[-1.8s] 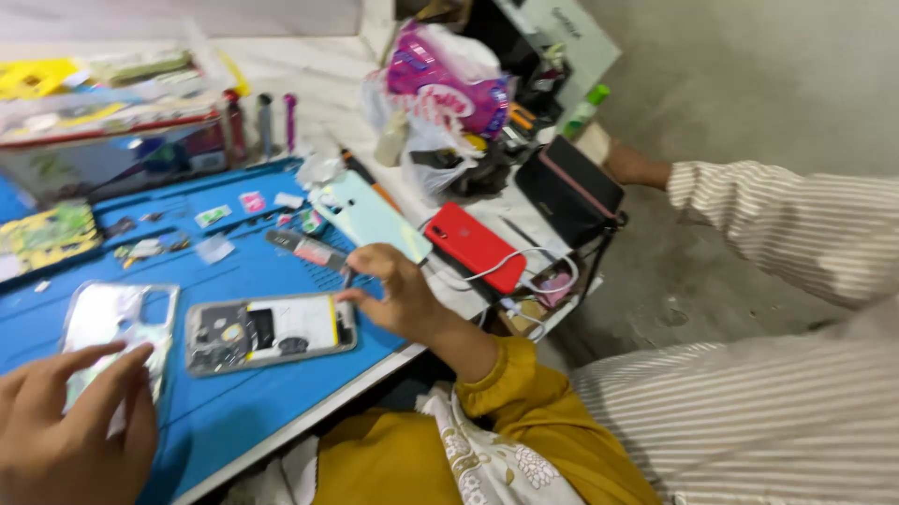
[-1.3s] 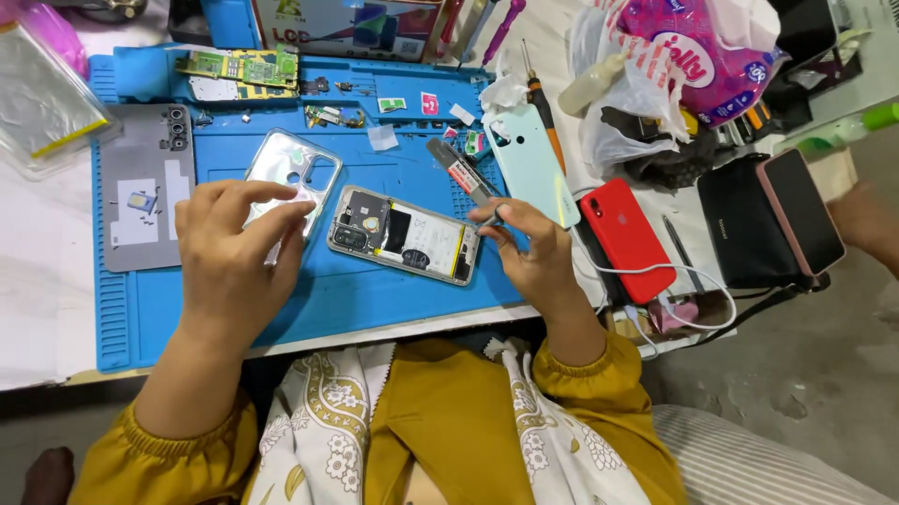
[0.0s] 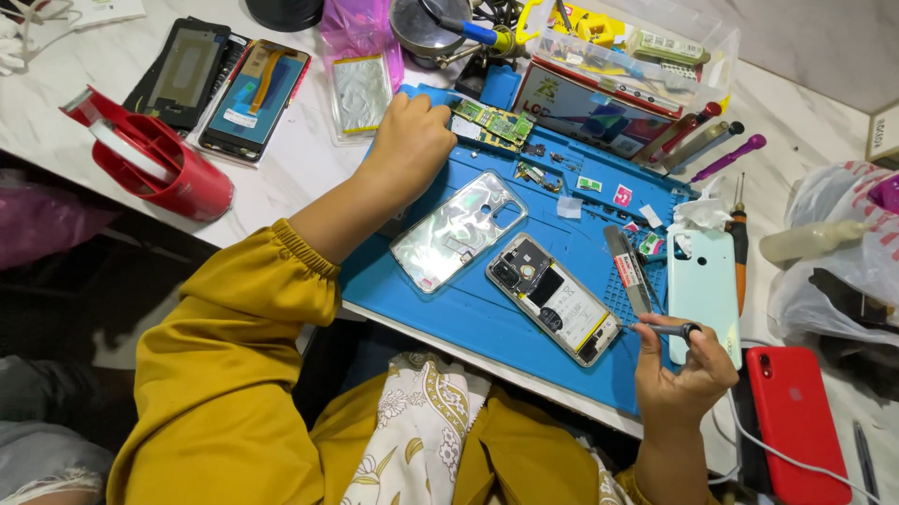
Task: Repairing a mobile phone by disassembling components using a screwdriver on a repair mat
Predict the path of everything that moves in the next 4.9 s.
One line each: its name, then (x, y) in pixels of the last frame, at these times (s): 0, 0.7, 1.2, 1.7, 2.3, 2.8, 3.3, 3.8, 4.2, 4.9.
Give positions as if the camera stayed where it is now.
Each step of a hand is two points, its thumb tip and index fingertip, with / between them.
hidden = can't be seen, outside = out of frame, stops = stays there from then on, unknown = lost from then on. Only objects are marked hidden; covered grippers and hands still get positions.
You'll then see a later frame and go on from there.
silver precision screwdriver with black cap: (666, 330) (669, 330) (691, 338) (690, 343) (690, 342) (663, 378) (654, 372) (594, 371) (566, 358) (570, 369)
phone in red case: (796, 424) (796, 424) (796, 424) (796, 424) (796, 424) (796, 424) (796, 424) (796, 424) outside outside
left hand: (436, 146)/(434, 151) (451, 132)/(448, 143) (525, 239)/(513, 252) (601, 341)/(587, 350) (613, 345)/(595, 351) (600, 346)/(580, 346) (601, 347)/(583, 347) (589, 338)/(588, 341) (579, 334)/(581, 336) (577, 340)/(586, 339)
right hand: (639, 327)/(690, 341) (643, 327)/(696, 342) (666, 332)/(728, 352) (664, 338)/(721, 354) (663, 340)/(719, 354) (637, 378)/(702, 394) (632, 371)/(691, 388) (735, 373)/(816, 363) outside outside

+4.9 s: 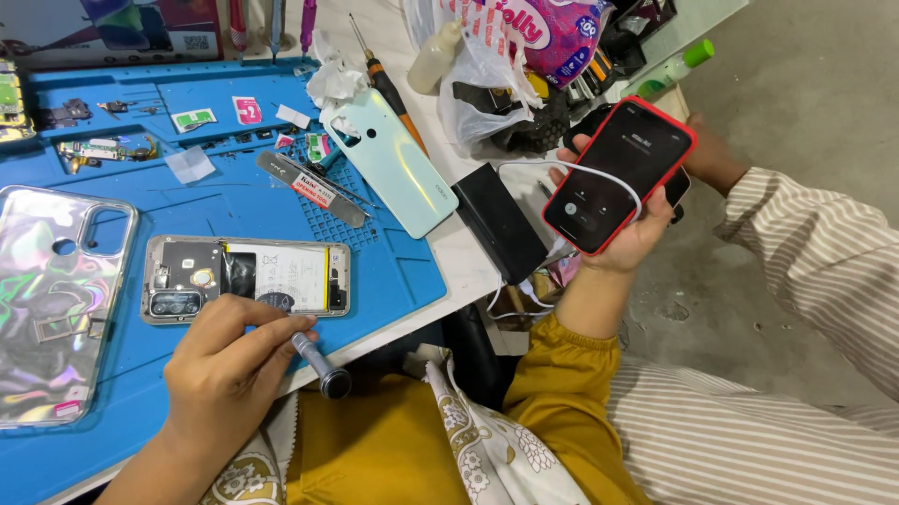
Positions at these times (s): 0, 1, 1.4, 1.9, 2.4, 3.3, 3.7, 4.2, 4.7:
silver precision screwdriver with black cap: (316, 361) (319, 362) (323, 369) (331, 380) (334, 379) (332, 382) (331, 382) (328, 382) (335, 389)
phone in red case: (618, 175) (576, 182) (580, 185) (588, 184) (585, 202) (584, 206) (583, 206) (583, 206) (583, 198)
left hand: (302, 325)/(308, 319) (309, 323)/(317, 317) (307, 326)/(320, 321) (310, 335)/(322, 330) (313, 336)/(323, 328) (309, 333)/(324, 327) (306, 336)/(322, 329) (306, 336)/(320, 328) (310, 341)/(326, 332)
right hand: (660, 190)/(609, 133) (567, 214)/(575, 183) (622, 200)/(594, 185) (613, 210)/(576, 166) (625, 210)/(605, 180) (613, 210)/(610, 175) (590, 226)/(605, 176) (597, 219)/(602, 177) (640, 198)/(585, 161)

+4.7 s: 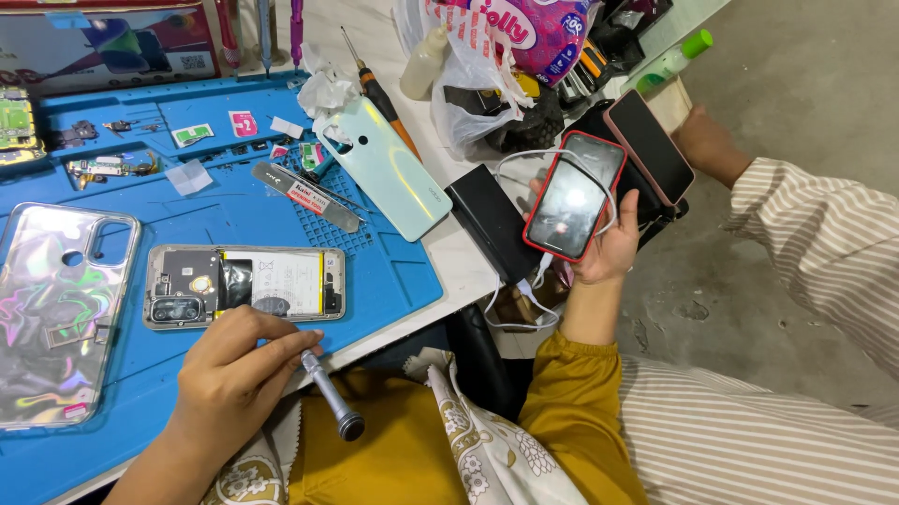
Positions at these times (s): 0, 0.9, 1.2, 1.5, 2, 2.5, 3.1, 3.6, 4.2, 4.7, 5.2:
silver precision screwdriver with black cap: (326, 389) (339, 396) (340, 403) (396, 377) (392, 306) (407, 284) (426, 346) (408, 353) (419, 311) (416, 273) (405, 266)
phone in red case: (576, 195) (493, 217) (485, 218) (494, 225) stops
left hand: (302, 343)/(317, 334) (308, 341)/(318, 345) (302, 349)/(313, 346) (337, 333)/(334, 344) (292, 320)/(297, 330) (316, 294)/(318, 309) (334, 304)/(344, 308) (331, 306)/(338, 309) (310, 324)/(313, 306) (227, 318)/(237, 321) outside
right hand: (635, 192)/(578, 159) (478, 236)/(486, 184) (470, 234)/(497, 174) (383, 390)/(383, 365) (381, 316)/(433, 301) (396, 296)/(451, 271) (411, 357)/(483, 367) (387, 367)/(441, 367) (406, 327)/(488, 313) (409, 279)/(466, 261) (399, 265)/(440, 257)

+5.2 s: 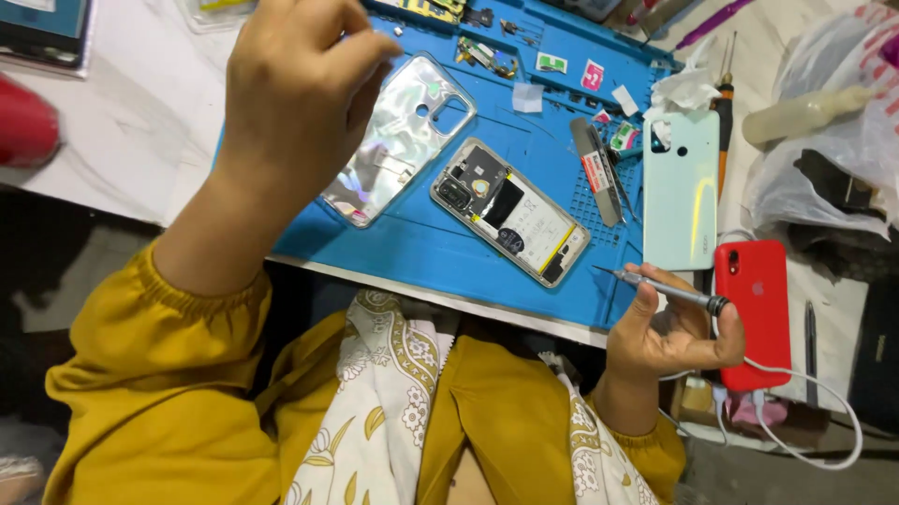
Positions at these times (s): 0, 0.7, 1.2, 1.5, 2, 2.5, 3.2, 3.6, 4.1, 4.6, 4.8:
silver precision screwdriver with black cap: (666, 289) (667, 289) (664, 283) (662, 282) (664, 282) (663, 283) (664, 277) (668, 278) (679, 303) (665, 362) (660, 353)
left hand: (382, 34)/(380, 51) (371, 9)/(365, 3) (366, 20)/(357, 9) (340, 6)/(342, 4) (379, 13)/(369, 10) (385, 9)/(374, 18) outside (423, 18)/(418, 10) (514, 249)/(517, 263) (550, 274)/(551, 288) (551, 279)/(552, 286)
right hand: (654, 283)/(720, 309) (655, 281)/(725, 304) (655, 275)/(723, 294) (654, 274)/(722, 293) (656, 276)/(723, 291) (656, 276)/(723, 293) (658, 270)/(726, 288) (660, 270)/(729, 287) (661, 300)/(743, 324) (629, 357)/(740, 417) (626, 348)/(727, 401)

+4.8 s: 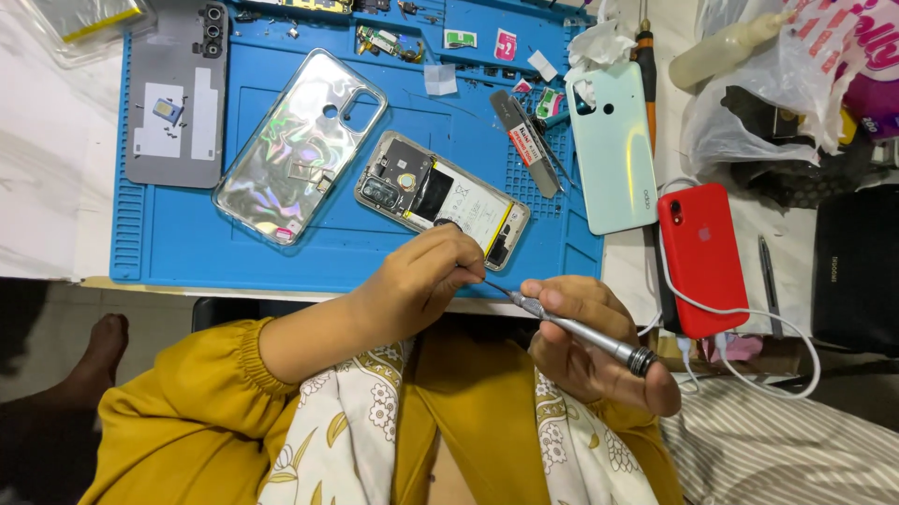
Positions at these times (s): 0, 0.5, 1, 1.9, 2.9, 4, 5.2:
silver precision screwdriver with black cap: (580, 330) (610, 289) (602, 255) (605, 245) (604, 249) (607, 249) (620, 167)
left hand: (474, 268)/(478, 274) (416, 249)/(416, 243) (247, 11)/(243, 7) outside outside (394, 6)/outside (132, 185)/(181, 185)
right hand: (553, 328)/(642, 371) (584, 301)/(692, 333) (583, 251)/(655, 268) (586, 246)/(663, 254) (589, 247)/(662, 257) (587, 254)/(672, 251) (624, 196)/(578, 170)

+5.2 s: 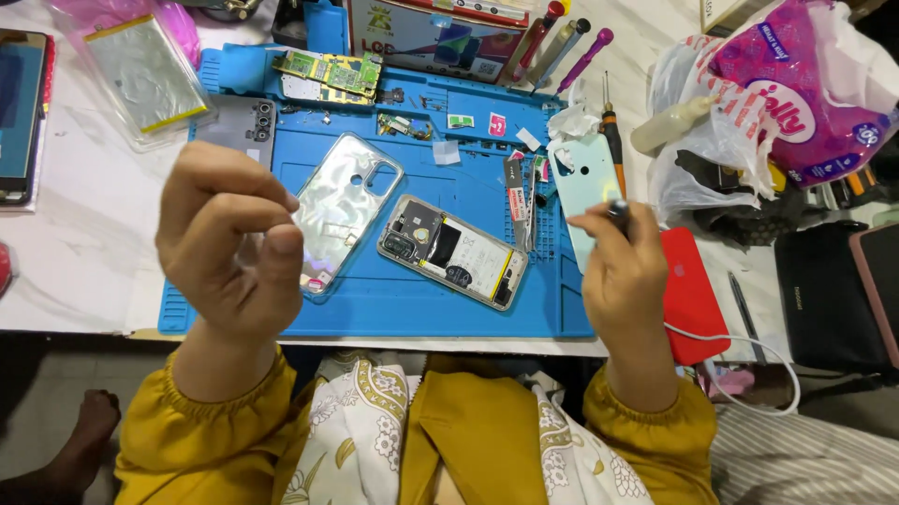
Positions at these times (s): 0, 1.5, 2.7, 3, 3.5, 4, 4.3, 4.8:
silver precision screwdriver with black cap: (607, 215) (552, 149) (629, 461) (633, 335) (577, 306) (567, 313) (558, 318) (549, 321)
left hand: (281, 229)/(289, 233) (361, 223)/(353, 225) (478, 267)/(476, 276) (496, 301)/(488, 300) (498, 302)/(490, 310) (504, 299)/(490, 310) stops
right hand: (613, 238)/(573, 218) (526, 165)/(525, 169) (620, 419)/(648, 466) (611, 335)/(657, 320) (556, 314)/(654, 320) (549, 319)/(624, 324) (538, 324)/(605, 327) (529, 328)/(590, 328)

